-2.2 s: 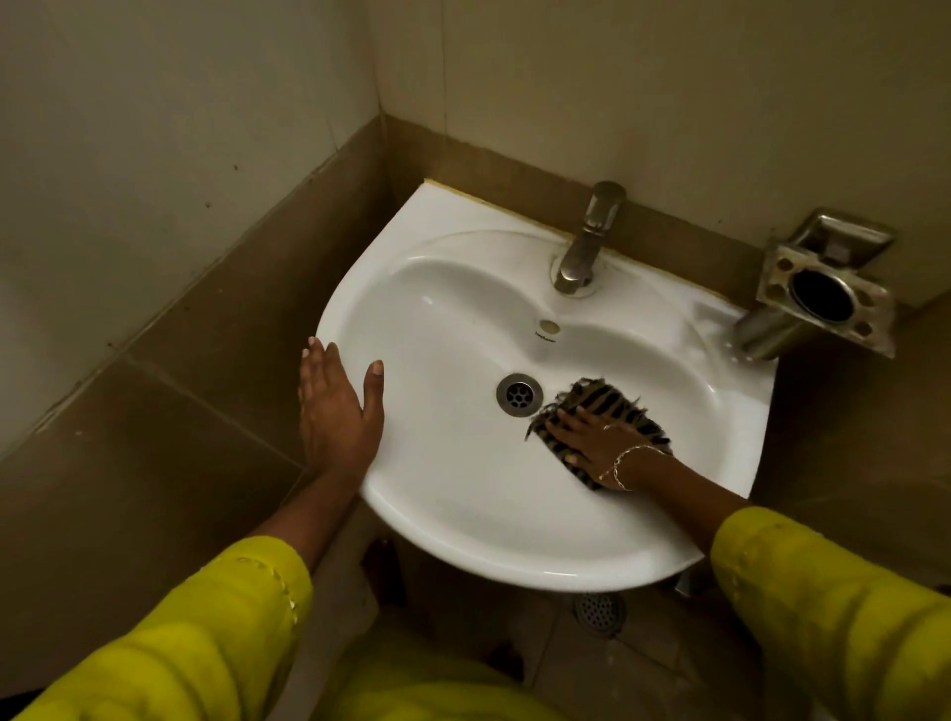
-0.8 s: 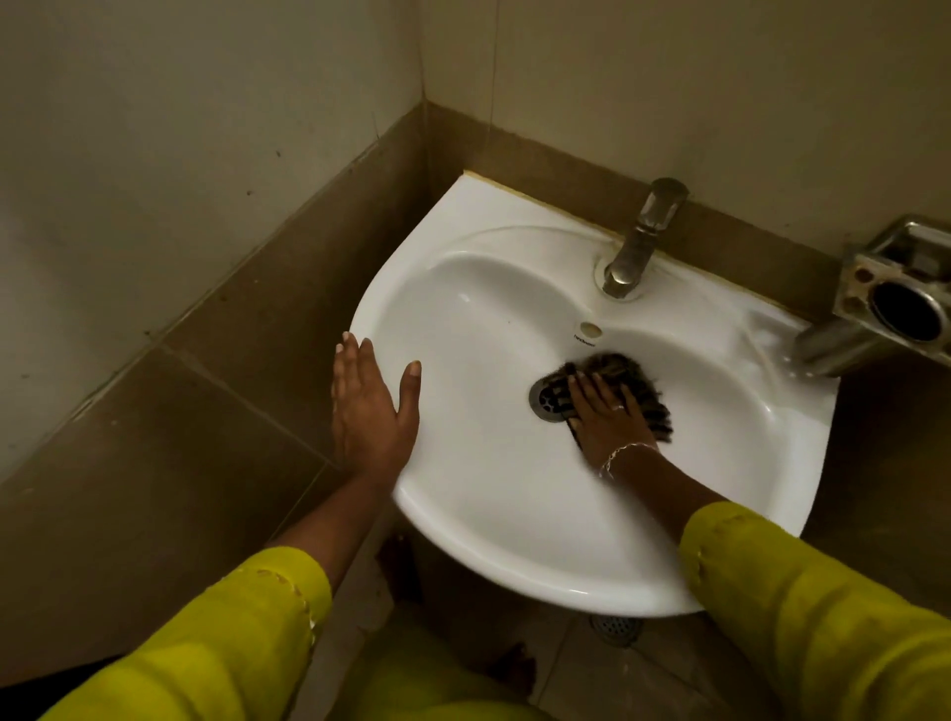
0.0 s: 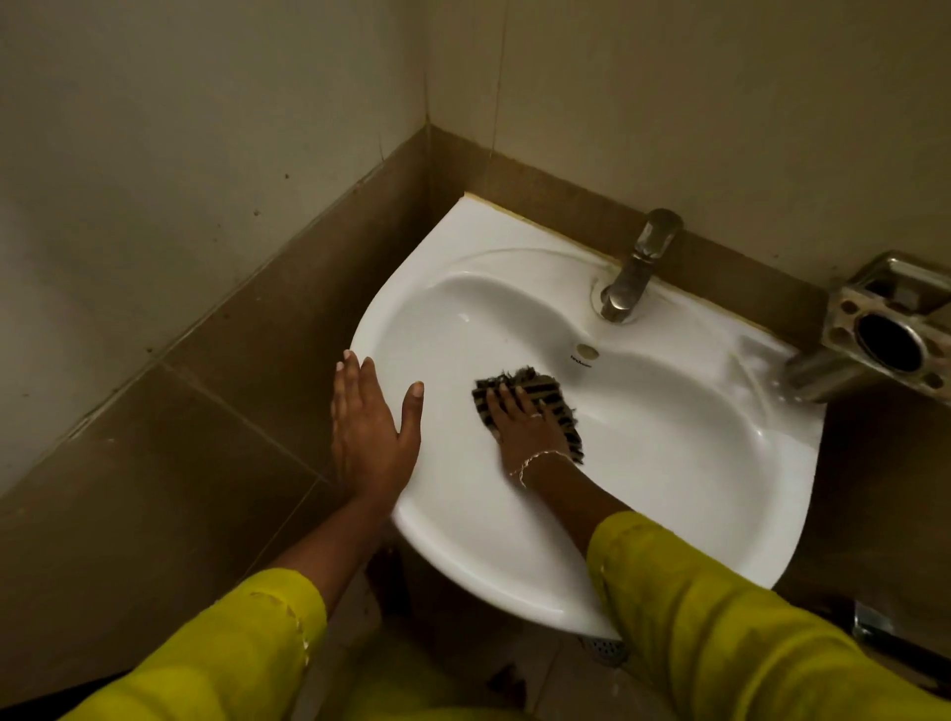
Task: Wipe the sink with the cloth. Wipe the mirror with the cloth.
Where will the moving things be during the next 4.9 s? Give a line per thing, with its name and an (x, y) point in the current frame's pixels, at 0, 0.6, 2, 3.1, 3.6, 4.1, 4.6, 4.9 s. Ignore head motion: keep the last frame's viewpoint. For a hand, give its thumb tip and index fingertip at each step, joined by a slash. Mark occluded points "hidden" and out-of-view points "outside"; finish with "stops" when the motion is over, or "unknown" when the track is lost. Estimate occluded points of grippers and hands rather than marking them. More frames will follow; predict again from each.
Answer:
black and tan checked cloth: (528, 415) (544, 433) (810, 135) hidden hidden hidden hidden hidden
left hand: (416, 385)/(362, 353) (418, 385)/(364, 354) outside unknown
right hand: (505, 429)/(491, 385) (521, 451)/(504, 419) outside/(792, 36) unknown

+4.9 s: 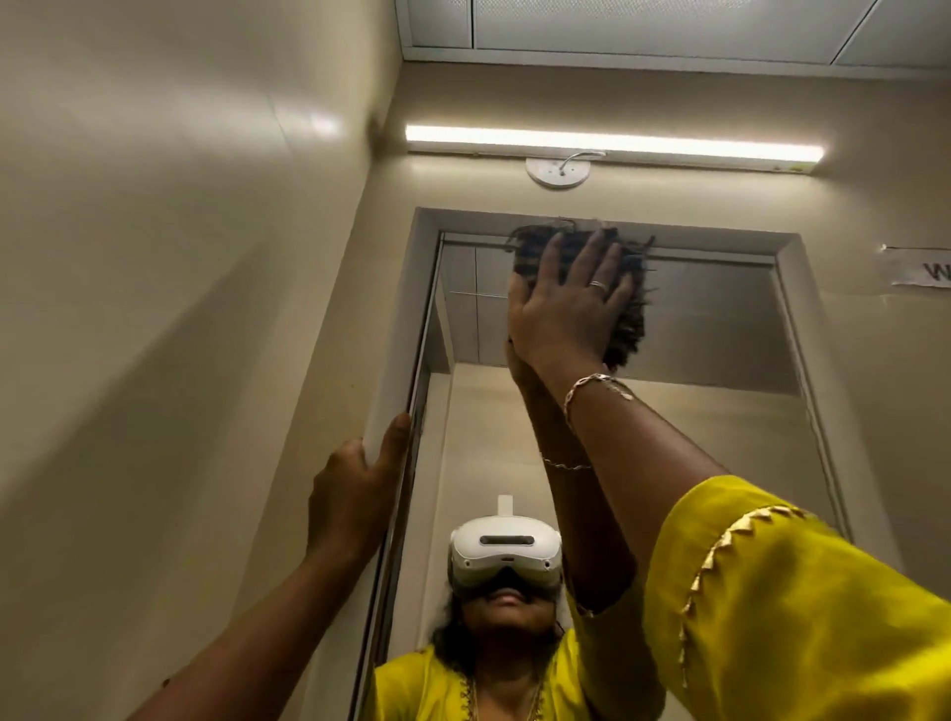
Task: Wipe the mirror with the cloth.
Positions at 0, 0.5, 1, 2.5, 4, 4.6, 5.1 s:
black and tan checked cloth: (581, 291) (479, 291) (667, 324) (500, 301) (463, 342) (663, 364) (786, 399)
left hand: (403, 414)/(386, 473) (403, 417)/(388, 474) (404, 412)/(391, 476) (413, 420)/(384, 485) (377, 416)/(391, 483) (385, 415)/(391, 491) (385, 404)/(390, 485)
right hand: (522, 270)/(564, 223) (424, 297)/(435, 245) (616, 334)/(622, 274) (448, 305)/(462, 254) (405, 356)/(432, 295) (608, 375)/(623, 313) (719, 382)/(761, 330)

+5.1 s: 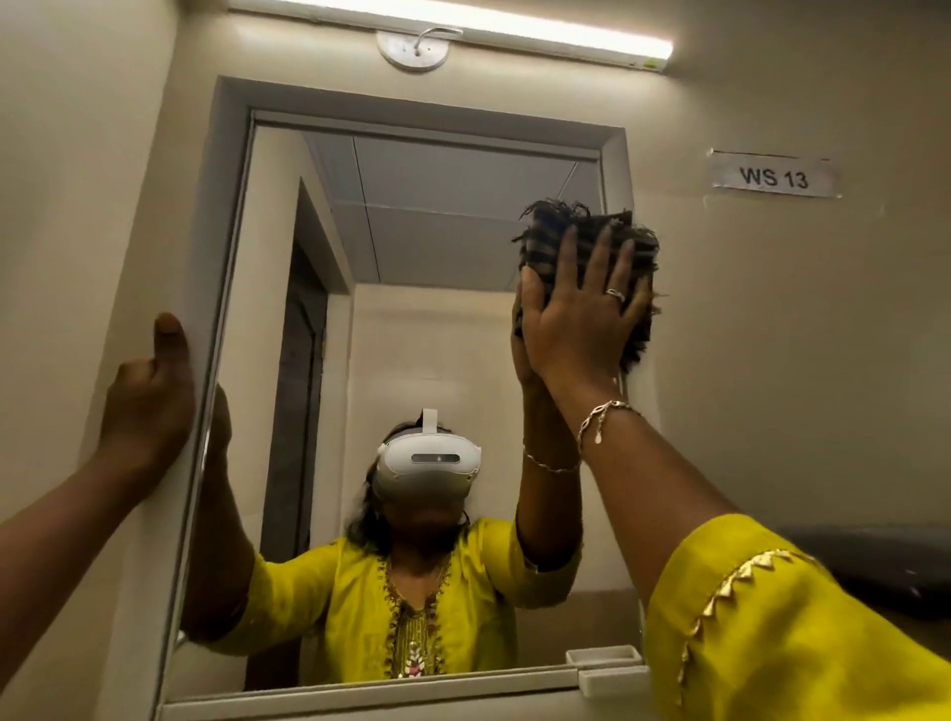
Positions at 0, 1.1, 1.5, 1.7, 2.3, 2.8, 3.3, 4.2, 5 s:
black and tan checked cloth: (588, 285) (340, 280) (498, 293) (566, 299) (422, 310) (281, 304) (441, 341) (489, 352) (287, 340)
left hand: (174, 301)/(200, 387) (170, 314)/(206, 383) (172, 312)/(207, 381) (171, 314)/(200, 382) (167, 315)/(196, 379) (135, 314)/(220, 376) (178, 317)/(209, 393) (149, 311)/(206, 375) (135, 311)/(209, 369)
right hand: (532, 271)/(574, 222) (279, 303)/(298, 230) (441, 299)/(467, 237) (511, 296)/(546, 241) (351, 300)/(405, 246) (199, 320)/(235, 245) (376, 365)/(405, 295) (416, 339)/(473, 299) (216, 363)/(248, 288)

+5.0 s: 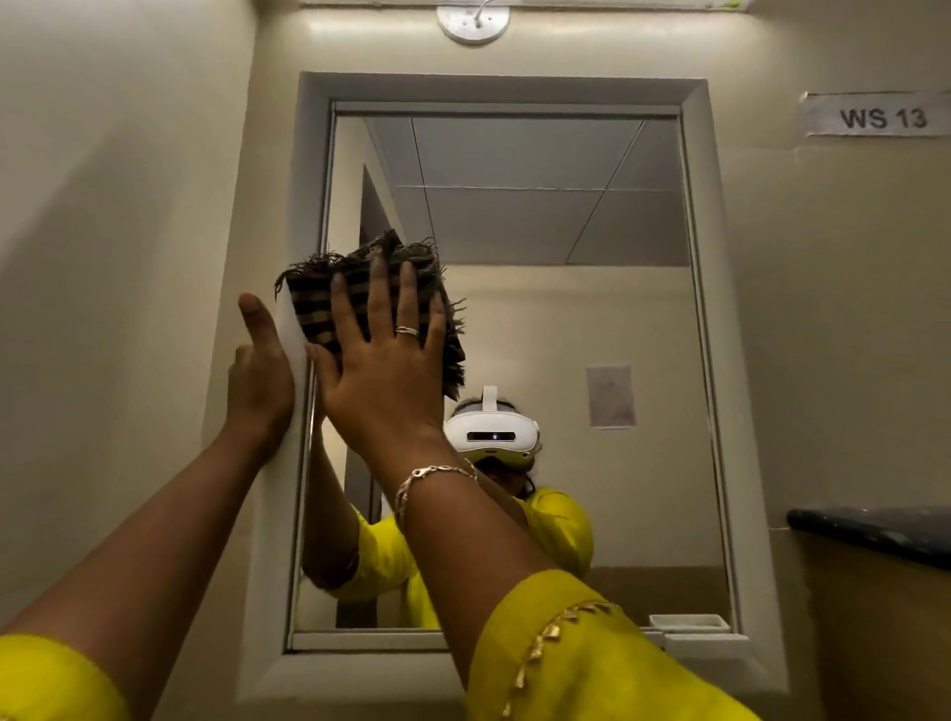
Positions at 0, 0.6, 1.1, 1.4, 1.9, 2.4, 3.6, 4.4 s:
black and tan checked cloth: (374, 318) (655, 346) (566, 367) (413, 368) (410, 369) (654, 380) (373, 405) (681, 424)
left hand: (249, 296)/(310, 346) (256, 299)/(300, 361) (251, 298)/(301, 361) (243, 299)/(284, 342) (248, 296)/(293, 348) (256, 298)/(305, 364) (236, 295)/(307, 360) (249, 299)/(299, 353)
right hand: (316, 341)/(339, 272) (598, 338)/(631, 284) (499, 355)/(552, 310) (342, 371)/(394, 313) (350, 384)/(387, 318) (591, 377)/(635, 318) (319, 426)/(347, 363) (633, 417)/(666, 361)

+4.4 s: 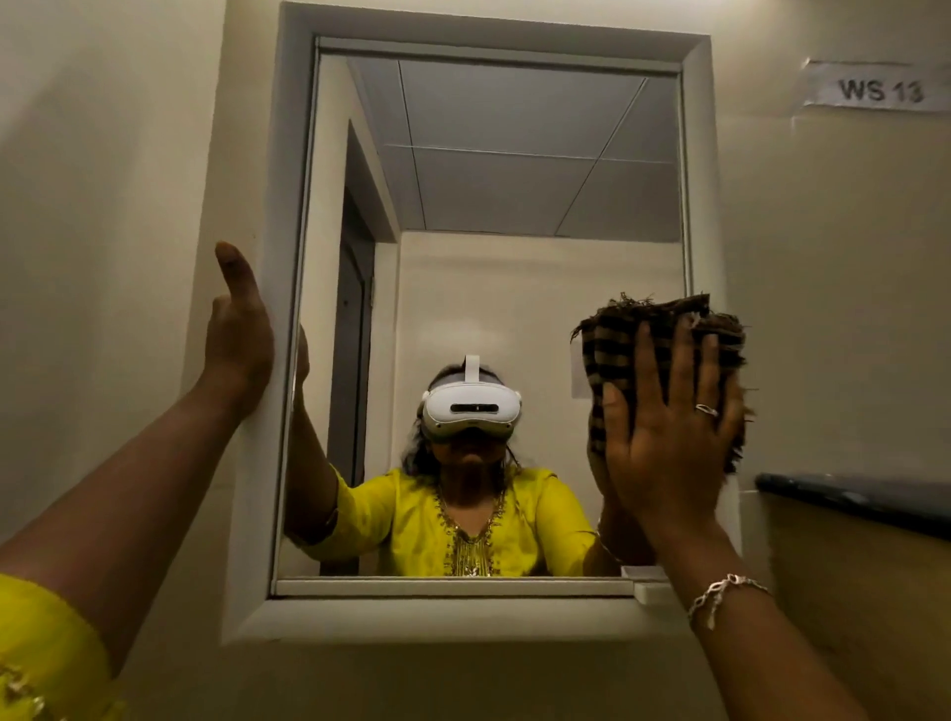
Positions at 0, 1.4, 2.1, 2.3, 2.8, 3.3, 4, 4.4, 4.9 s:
black and tan checked cloth: (663, 387) (566, 433) (532, 460) (401, 446) (420, 451) (661, 466) (361, 468) (340, 534) (492, 533)
left hand: (228, 246)/(281, 305) (264, 430)/(280, 466) (236, 423)/(272, 483) (208, 426)/(284, 442) (218, 429)/(258, 470) (218, 428)/(266, 476) (193, 422)/(246, 423) (233, 424)/(277, 476) (253, 446)/(221, 431)
right hand: (617, 378)/(652, 325) (509, 451)/(538, 380) (464, 458)/(512, 398) (335, 467)/(368, 392) (376, 497)/(379, 422) (605, 457)/(642, 403) (306, 523)/(319, 444) (334, 607)/(298, 550) (497, 578)/(441, 563)

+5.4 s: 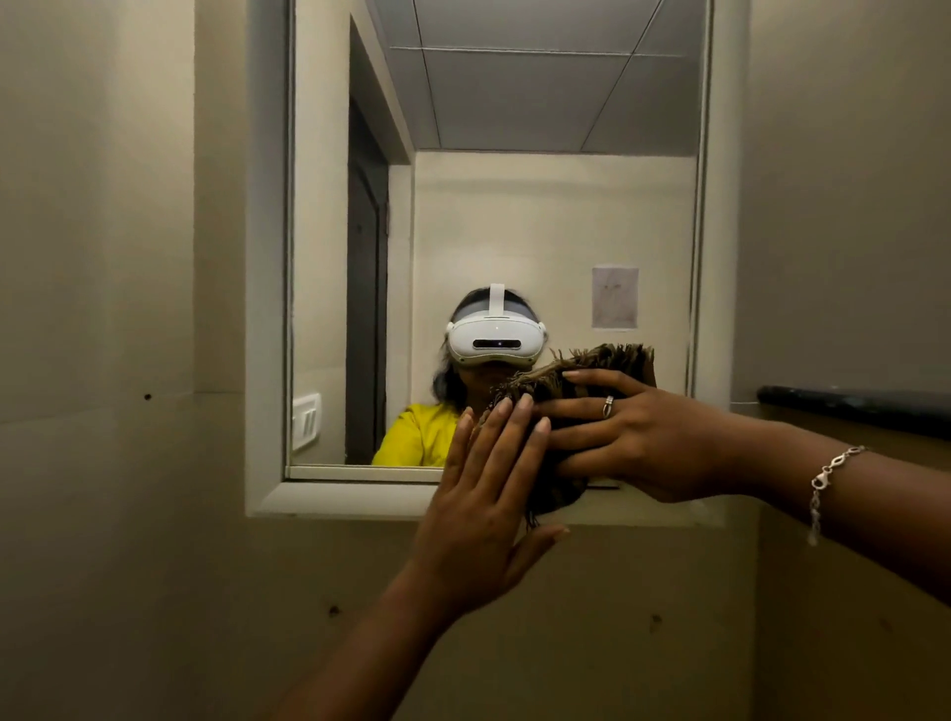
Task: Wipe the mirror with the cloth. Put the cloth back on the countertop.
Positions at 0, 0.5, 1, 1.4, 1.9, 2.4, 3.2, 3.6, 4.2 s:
black and tan checked cloth: (580, 427) (643, 429) (715, 431) (751, 402) (791, 372) (801, 453) outside (926, 326) outside
left hand: (566, 512)/(540, 417) (597, 509)/(566, 416) (601, 517)/(571, 422) (601, 519)/(570, 421) (599, 524)/(575, 426) (804, 354)/(764, 322) outside (893, 278)/(907, 274) outside
right hand: (590, 454)/(539, 462) (644, 462)/(603, 458) (704, 479)/(679, 467) (749, 420)/(705, 420) (770, 304)/(746, 300) (849, 379)/(769, 388) outside outside/(922, 268) outside

